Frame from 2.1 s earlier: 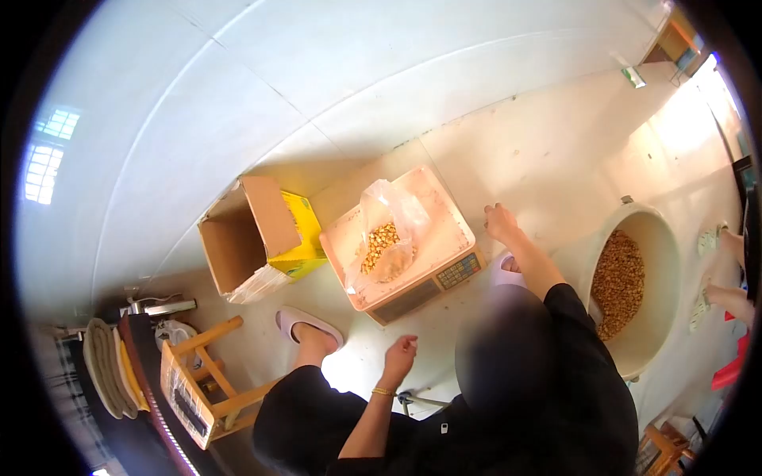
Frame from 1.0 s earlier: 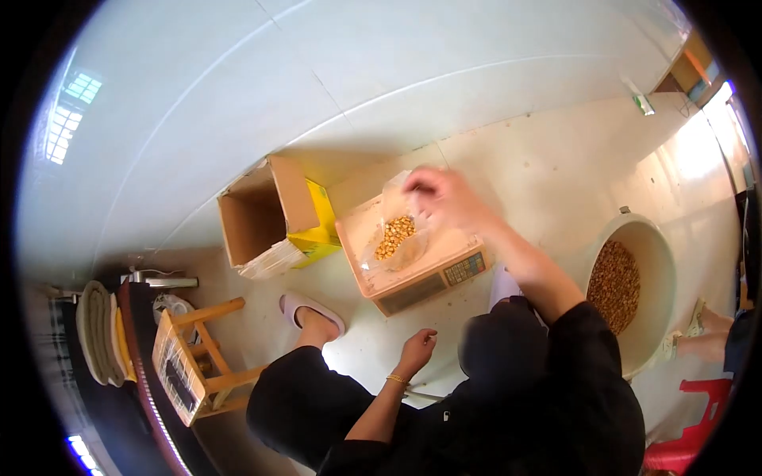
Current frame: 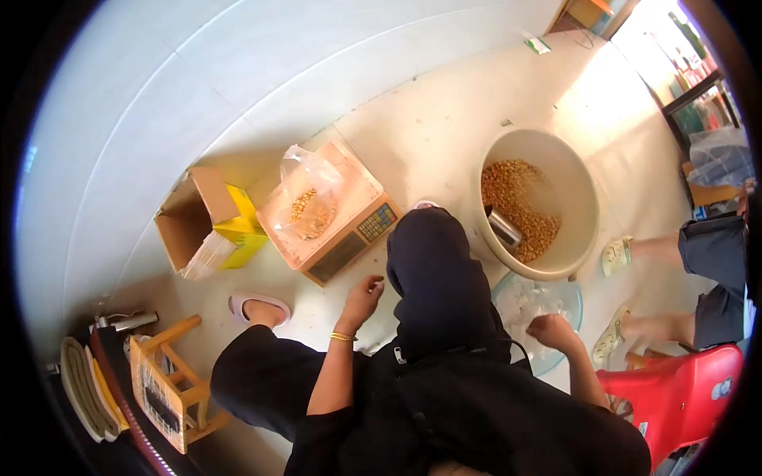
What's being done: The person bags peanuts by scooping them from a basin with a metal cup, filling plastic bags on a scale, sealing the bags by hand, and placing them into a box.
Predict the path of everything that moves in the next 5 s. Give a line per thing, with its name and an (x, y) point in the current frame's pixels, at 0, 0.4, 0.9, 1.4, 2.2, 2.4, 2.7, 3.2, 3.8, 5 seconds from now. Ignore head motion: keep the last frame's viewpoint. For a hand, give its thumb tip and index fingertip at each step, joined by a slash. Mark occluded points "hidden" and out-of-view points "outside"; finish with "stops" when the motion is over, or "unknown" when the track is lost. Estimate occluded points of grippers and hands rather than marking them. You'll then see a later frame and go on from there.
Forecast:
bunch of empty clear plastic bags: (524, 307) (524, 307) (531, 307) (533, 315) (516, 309) (512, 312) (523, 310) (471, 264) (452, 241) (466, 231)
small crumpled clear plastic bag: hidden hidden hidden hidden hidden hidden hidden (550, 296) (550, 296) (526, 314)
left hand: (382, 285)/(380, 280) (360, 286)/(356, 273) (373, 306)/(370, 296) (378, 315)/(373, 304) (381, 317)/(377, 306) (382, 317)/(378, 306) (379, 317)/(377, 306) (374, 323)/(374, 315) (377, 327)/(377, 319) (380, 320)/(381, 310)
right hand: (529, 331)/(531, 326) (543, 309)/(556, 313) (495, 314)/(508, 292) (528, 325)/(550, 306) (514, 317)/(515, 300) (505, 305)/(507, 297) (524, 326)/(526, 309) (477, 276)/(477, 265) (457, 246)/(453, 236) (521, 310)/(515, 309)

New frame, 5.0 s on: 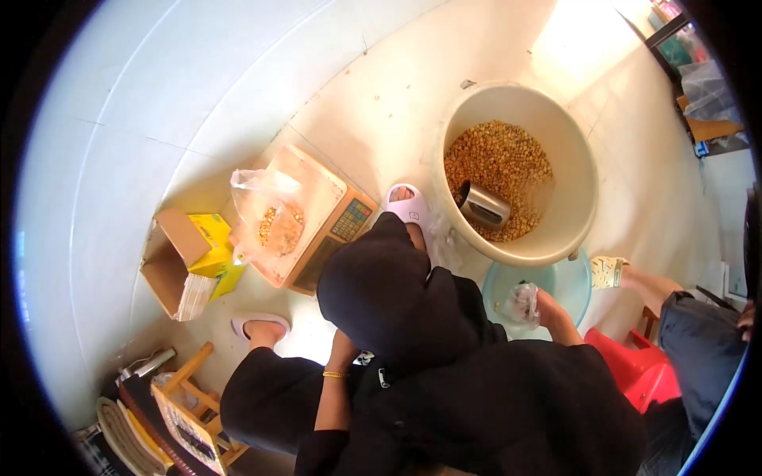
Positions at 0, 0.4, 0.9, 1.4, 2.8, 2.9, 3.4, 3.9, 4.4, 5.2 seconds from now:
metal cup: (483, 206) (483, 206) (483, 206) (483, 206) (483, 206) (483, 206) (478, 202) (490, 180) (475, 191) (507, 176)
small crumpled clear plastic bag: (520, 306) (446, 260) (427, 251) hidden hidden hidden hidden hidden hidden hidden
left hand: (366, 329)/(366, 317) (362, 335)/(364, 325) (366, 331)/(365, 321) (365, 330)/(363, 321) (262, 301)/(247, 286) (258, 303)/(245, 288) (261, 287)/(251, 270) (260, 273)/(264, 261) (240, 269)/(244, 261) (232, 279)/(240, 271)
right hand: (519, 290)/(513, 290) (455, 252)/(456, 250) (437, 220)/(428, 219) (416, 209)/(427, 206) (406, 252)/(387, 236) (461, 195)/(452, 183) (474, 228)/(484, 231) (497, 183)/(509, 182) (464, 208)/(479, 203) (532, 181)/(524, 192)

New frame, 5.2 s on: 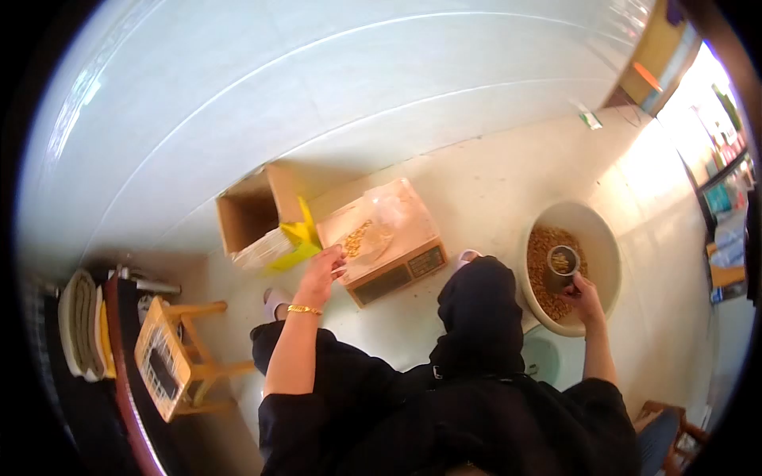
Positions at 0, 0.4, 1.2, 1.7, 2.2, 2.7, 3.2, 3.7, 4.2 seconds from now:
metal cup: (561, 267) (461, 184) (378, 221) (377, 198) (372, 209) (372, 213) (546, 159) (561, 256) (543, 276)
left hand: (339, 249)/(344, 248) (328, 242)/(334, 245) (322, 240)/(337, 243) (328, 241)/(340, 244) (332, 242)/(343, 245) (334, 242)/(342, 242) (326, 242)/(331, 240) (321, 243)/(327, 243) (327, 246)/(332, 246)
right hand: (578, 272)/(570, 279) (497, 186)/(481, 193) (372, 223)/(384, 220) (377, 214)/(379, 213) (366, 225)/(376, 219) (369, 201)/(380, 208) (571, 171)/(567, 184) (547, 264)/(554, 263) (558, 275)/(559, 284)

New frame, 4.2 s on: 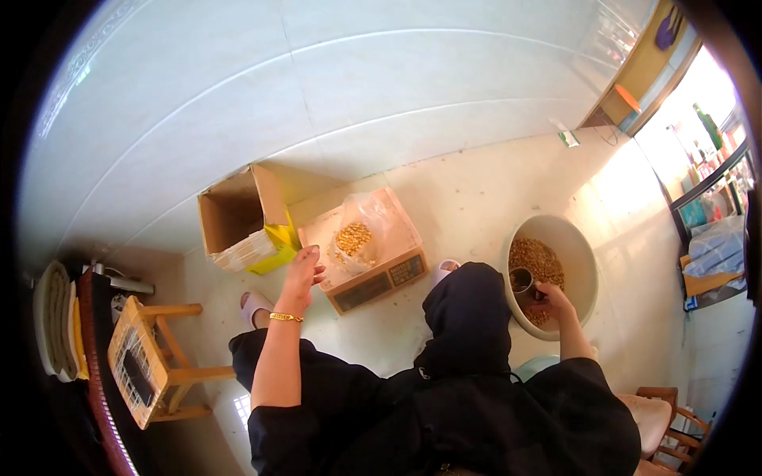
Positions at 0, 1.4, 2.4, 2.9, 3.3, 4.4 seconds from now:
clear plastic bag of peanuts: (357, 234) (351, 245) (349, 251) (353, 249) (353, 249) (359, 252)
metal cup: (523, 284) (357, 202) (355, 217) (484, 183) (524, 292) hidden
left hand: (316, 249)/(320, 249) (346, 294)/(339, 285) (346, 296)/(343, 284) (349, 298)/(343, 288) (348, 296)/(344, 286) (317, 237)/(315, 235)
right hand: (537, 283)/(538, 291) (356, 220)/(361, 213) (355, 223)/(360, 220) (517, 183)/(514, 193) (533, 273)/(535, 271) (379, 268)/(379, 258)

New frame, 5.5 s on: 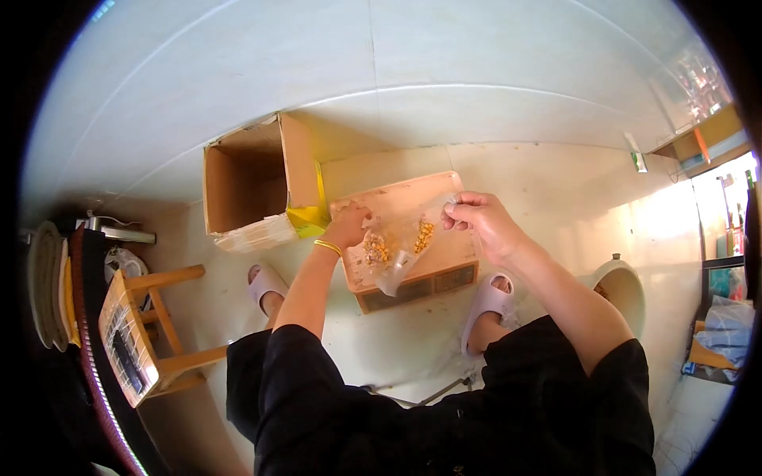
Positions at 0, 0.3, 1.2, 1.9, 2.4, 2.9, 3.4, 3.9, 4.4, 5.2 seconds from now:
clear plastic bag of peanuts: (405, 244) (405, 243) (416, 247) (427, 246) (422, 247) (422, 245) (422, 247) (445, 245) (424, 244) (423, 245)
left hand: (364, 224)/(366, 218) (363, 230)/(366, 224) (364, 239)/(363, 235) (383, 227)/(385, 217) (351, 260)/(348, 241) (360, 266)/(365, 246) (356, 250)/(356, 249) (431, 230)/(434, 225) (353, 222)/(351, 207) (368, 251)/(371, 244)
right hand: (448, 208)/(447, 217) (442, 213)/(439, 221) (461, 215)/(462, 221) (474, 206)/(473, 214) (467, 213)/(465, 216) (465, 217)/(462, 220) stops

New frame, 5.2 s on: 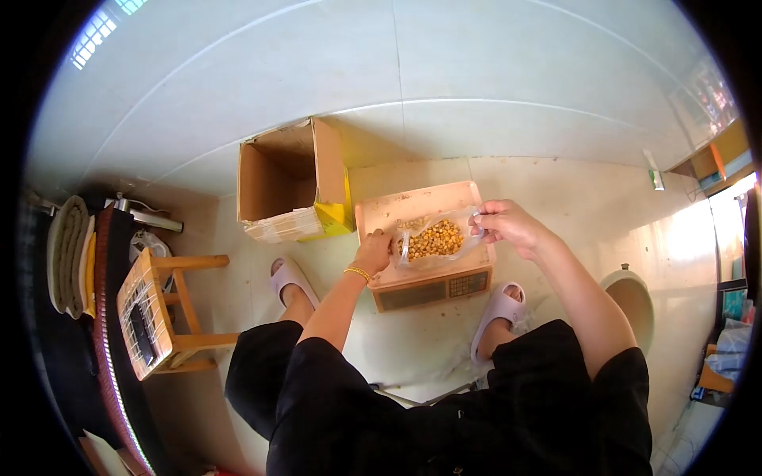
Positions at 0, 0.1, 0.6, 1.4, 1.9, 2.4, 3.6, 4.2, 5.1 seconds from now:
left hand: (387, 250)/(390, 244) (388, 250)/(391, 245) (387, 211)/(386, 206) (385, 262)/(382, 238) (383, 256)/(383, 255) (423, 232)/(428, 227) (388, 238)/(390, 235) (387, 246)/(387, 244) (435, 254)/(439, 250)
right hand: (476, 218)/(474, 223) (476, 218)/(473, 224) (478, 218)/(475, 223) (476, 216)/(476, 223) (475, 218)/(474, 224) (472, 215)/(471, 221) (474, 218)/(472, 225) (471, 222)/(470, 229) (463, 229)/(461, 234)

